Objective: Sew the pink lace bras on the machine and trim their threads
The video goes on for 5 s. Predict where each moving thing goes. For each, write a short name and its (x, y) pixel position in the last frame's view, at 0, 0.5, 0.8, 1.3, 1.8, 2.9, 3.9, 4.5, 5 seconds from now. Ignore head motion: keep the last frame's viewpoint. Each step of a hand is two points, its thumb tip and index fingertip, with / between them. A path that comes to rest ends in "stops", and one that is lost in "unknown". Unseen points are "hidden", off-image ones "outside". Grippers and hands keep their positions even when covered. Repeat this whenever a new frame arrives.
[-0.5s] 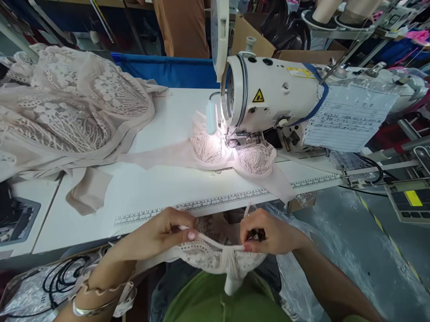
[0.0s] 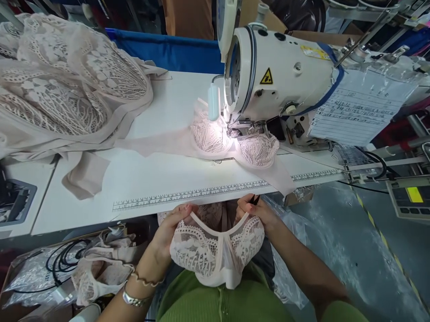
pink lace bra: (218, 250) (219, 256) (248, 247) (239, 223) (234, 225) (235, 231) (254, 220) (256, 220) (249, 223)
orange and black thread snips: (254, 201) (254, 216) (275, 230) (253, 237) (281, 222) (261, 220) (270, 208) (275, 200) (246, 210)
left hand: (193, 205)/(184, 221) (211, 200)/(199, 211) (220, 208)/(223, 207) (230, 221)/(233, 225) (202, 212)/(204, 213) (231, 242)/(233, 221) (236, 218)/(225, 231) (247, 213)/(248, 218) (247, 216)/(248, 216)
right hand: (247, 207)/(253, 211) (252, 239)/(239, 233) (259, 244)/(260, 250) (242, 223)/(238, 229) (265, 220)/(261, 225) (245, 227)/(251, 230) (254, 213)/(263, 212) (264, 196)/(260, 211) (243, 213)/(243, 208)

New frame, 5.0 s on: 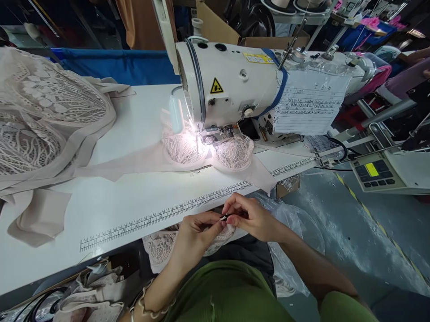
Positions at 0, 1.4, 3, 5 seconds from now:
pink lace bra: (225, 233) (191, 241) (177, 202) (177, 202)
pink lace bra: (210, 152) (210, 152) (202, 154) (200, 163)
orange and black thread snips: (227, 217) (226, 216) hidden (216, 160)
left hand: (229, 223)/(231, 223) (171, 237)/(176, 243) (188, 156)/(203, 153) (196, 154)/(206, 150)

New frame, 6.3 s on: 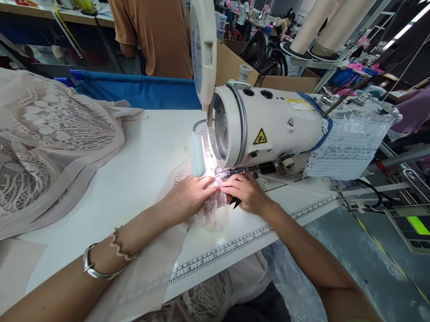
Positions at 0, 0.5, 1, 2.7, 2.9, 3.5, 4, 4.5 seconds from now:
pink lace bra: (207, 197) (208, 195) (206, 190) (172, 168) (175, 153) stops
pink lace bra: (24, 186) (24, 186) (24, 186) (24, 186) (24, 186) hidden (182, 308) (209, 261)
orange and black thread snips: (235, 202) (235, 202) (236, 202) (236, 196) (247, 217) (242, 238) (234, 240) (224, 243)
left hand: (206, 192)/(218, 191) (209, 189)/(217, 189) (211, 191)/(215, 191) (198, 175)/(199, 170) (140, 176)/(126, 156) outside (112, 239)/(131, 208) (196, 263)/(201, 263)
right hand: (231, 187)/(219, 189) (232, 187)/(220, 190) (234, 187)/(223, 193) (242, 188)/(231, 196) (253, 211)/(236, 213) (250, 232)/(228, 233) (212, 301)/outside (205, 243)/(218, 247)

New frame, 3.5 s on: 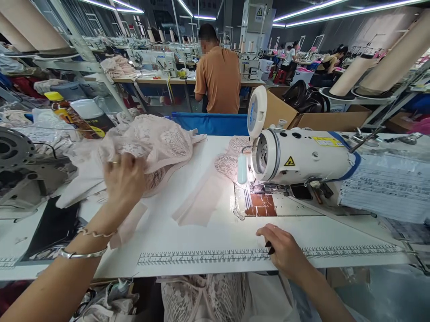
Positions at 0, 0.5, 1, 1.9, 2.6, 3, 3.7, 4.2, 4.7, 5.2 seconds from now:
pink lace bra: (124, 161) (231, 247) (242, 245) (243, 245) (240, 246) (237, 241) (260, 233) (264, 237) stops
orange and black thread snips: (270, 247) (262, 244) (254, 241) (252, 239) (254, 236) (242, 247) (261, 201) (265, 199) (257, 204) (255, 209)
left hand: (142, 170)/(144, 170) (193, 207)/(204, 192) (232, 247)/(233, 255) (237, 248)/(222, 264) (219, 223)/(227, 222) (198, 189)/(192, 187) (255, 216)/(263, 218) (251, 216)/(253, 203) (254, 215)/(253, 206) (253, 215)/(254, 199)
right hand: (278, 246)/(257, 238) (243, 270)/(240, 303) (239, 234)/(248, 245) (237, 238)/(254, 250) (241, 238)/(252, 249) (243, 247)/(245, 250) (263, 201)/(263, 200) (256, 203)/(260, 194) (259, 201)/(256, 201) (258, 204)/(251, 198)

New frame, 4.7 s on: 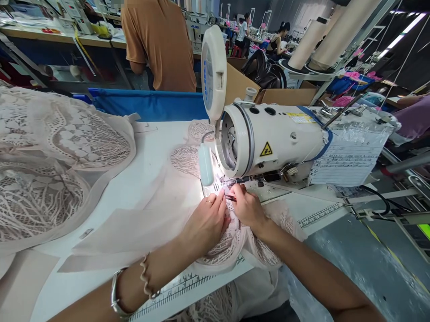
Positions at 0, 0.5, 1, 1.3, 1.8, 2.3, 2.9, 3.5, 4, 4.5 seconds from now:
pink lace bra: (239, 237) (241, 236) (241, 235) (241, 236) (234, 225) (232, 230) (231, 219) (230, 214) (232, 209) (234, 213)
orange and black thread snips: (230, 198) (229, 204) (230, 201) (233, 203) (226, 195) (246, 226) (237, 203) (238, 203) (241, 198) (250, 215)
left hand: (228, 214)/(226, 201) (228, 213)/(227, 194) (227, 212)/(225, 194) (218, 221)/(230, 207) (212, 203)/(220, 206) unknown
right hand: (232, 194)/(229, 195) (231, 198)/(223, 192) (234, 197)/(225, 193) (237, 200)/(225, 194) (233, 192)/(226, 194) (238, 215)/(245, 223) (242, 203)/(226, 190) (244, 199)/(227, 194) (240, 193)/(231, 191) (250, 201)/(233, 203)

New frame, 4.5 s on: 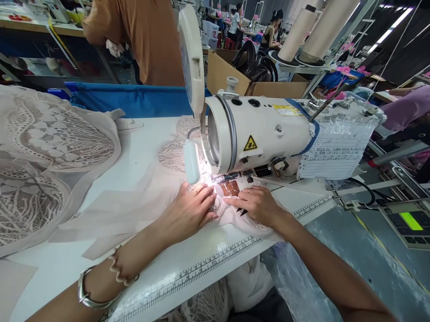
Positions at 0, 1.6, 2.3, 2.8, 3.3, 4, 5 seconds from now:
pink lace bra: (171, 157) (112, 138) (85, 144) (116, 213) outside outside outside
pink lace bra: (223, 210) (224, 199) stops
orange and black thread snips: (242, 211) (207, 249) (161, 173) (196, 228) (244, 304) (276, 294) (272, 271)
left hand: (216, 210)/(215, 200) (37, 96)/(81, 105) outside/(26, 88) unknown
right hand: (241, 198)/(224, 200) (193, 244)/(196, 264) (162, 156)/(161, 163) (184, 222)/(177, 250) (225, 317)/outside outside/(276, 318) (267, 298)/(273, 289)

